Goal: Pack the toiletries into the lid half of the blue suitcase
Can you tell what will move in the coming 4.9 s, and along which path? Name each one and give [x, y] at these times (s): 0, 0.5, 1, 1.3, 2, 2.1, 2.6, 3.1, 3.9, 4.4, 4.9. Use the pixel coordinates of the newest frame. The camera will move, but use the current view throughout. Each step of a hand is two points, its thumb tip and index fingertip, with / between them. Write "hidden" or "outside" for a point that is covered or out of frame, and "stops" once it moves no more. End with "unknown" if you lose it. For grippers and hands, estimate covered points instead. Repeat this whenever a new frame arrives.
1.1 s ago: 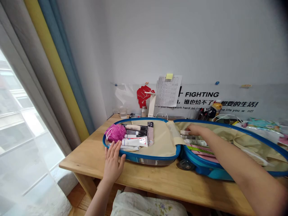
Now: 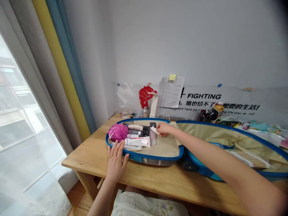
small white rectangular stick: [154, 130] [150, 135] stops
flat pink and yellow packet: [200, 145] [200, 145] [200, 145] [200, 148] [200, 146] [199, 140] [152, 145] [149, 147] [155, 147] stops
green toothbrush: [203, 151] [203, 151] [203, 151] [203, 151] [203, 151] [203, 151] hidden hidden [202, 151] [203, 145] [171, 142]
right hand: [156, 133]/[156, 134] [152, 132]/[155, 134] [212, 150]/[202, 147] [211, 150]/[203, 148] [209, 149]/[207, 148] [207, 142]/[207, 143] [159, 144]/[154, 143] [155, 146]/[149, 144] [213, 153]/[207, 152] [209, 148]/[209, 148] [180, 138]/[172, 137]

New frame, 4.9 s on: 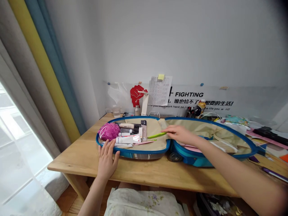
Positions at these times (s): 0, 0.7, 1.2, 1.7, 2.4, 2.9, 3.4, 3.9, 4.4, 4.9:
green toothbrush: [157, 136] [140, 146] [143, 144] stops
green comb: hidden hidden hidden [188, 143] [163, 128] [142, 146] [141, 147] [147, 144] stops
pink oval hairbrush: [194, 149] [194, 149] [194, 149] [194, 149] [194, 149] [194, 149] [194, 149] [194, 149] [194, 146] [171, 146]
right hand: [167, 133]/[160, 132] [153, 143]/[144, 147] [186, 138]/[183, 138] [194, 146]/[190, 145] [167, 131]/[161, 127] [146, 148]/[142, 146] [145, 147]/[141, 147] [182, 136]/[177, 134] [195, 152]/[184, 144] unknown

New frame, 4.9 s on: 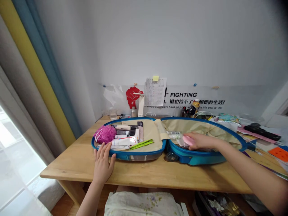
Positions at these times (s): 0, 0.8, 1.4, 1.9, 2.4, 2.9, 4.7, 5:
pink oval hairbrush: [169, 145] [136, 146] [138, 144] stops
long white carton: [194, 143] [194, 143] [194, 143] [187, 143] [166, 128] [143, 112] [123, 123] [123, 123]

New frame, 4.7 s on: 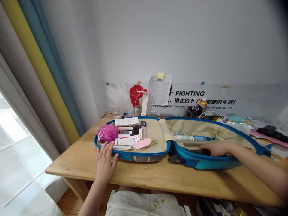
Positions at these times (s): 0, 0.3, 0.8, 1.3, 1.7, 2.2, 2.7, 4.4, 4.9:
black cylindrical bottle: hidden [203, 133] [121, 140] [125, 143] stops
white bottle with green print: [184, 138] [184, 138] [184, 138] [184, 138] [181, 138] [181, 138] [181, 132] [120, 134] [120, 134]
clear spray bottle: [179, 134] [179, 134] [179, 134] [179, 134] [179, 134] [179, 134] hidden hidden [182, 118]
left hand: [115, 153]/[114, 142] [116, 153]/[114, 141] [125, 151]/[113, 135] [128, 150]/[125, 135] [128, 151]/[124, 138] [124, 151]/[121, 138] [120, 149]/[120, 139] stops

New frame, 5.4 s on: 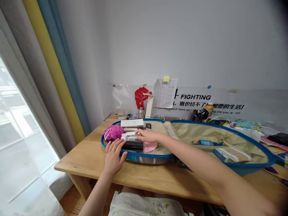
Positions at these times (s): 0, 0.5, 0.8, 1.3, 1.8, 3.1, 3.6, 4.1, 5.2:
clear spray bottle: [134, 137] [132, 137] [135, 137] [135, 137] [135, 137] [136, 139] [139, 123] [125, 131] hidden
small blue bottle: [206, 142] [206, 142] [206, 142] [204, 142] [200, 130] [129, 129] stops
left hand: [125, 150]/[126, 140] [125, 150]/[126, 140] [125, 150]/[126, 140] [127, 141]/[127, 131] [128, 141]/[127, 134] [127, 140]/[127, 135] [126, 140]/[124, 130] [126, 142]/[124, 129] [132, 137]/[128, 136]
right hand: [137, 138]/[135, 134] [139, 135]/[133, 134] [174, 121]/[170, 121] [210, 144]/[205, 144] [201, 130]/[199, 129] [146, 144]/[141, 141] [139, 118]/[137, 117] [123, 135]/[125, 135] [226, 156]/[221, 150]

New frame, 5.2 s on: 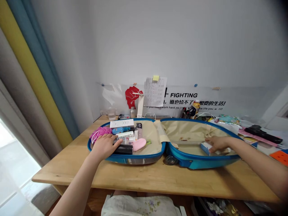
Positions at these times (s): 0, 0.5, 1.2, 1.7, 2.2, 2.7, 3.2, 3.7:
small clear packet: [183, 139] [181, 136] [179, 137] [175, 114] [141, 132] stops
left hand: [121, 138]/[118, 138] [120, 139]/[119, 136] [115, 148]/[117, 140] [113, 150]/[116, 141] stops
right hand: [210, 149]/[206, 144] [185, 138]/[182, 135] [179, 139]/[181, 139] [173, 118]/[175, 122] [143, 135]/[149, 133] [137, 131]/[142, 132] [140, 130]/[142, 131] [139, 133]/[140, 132]

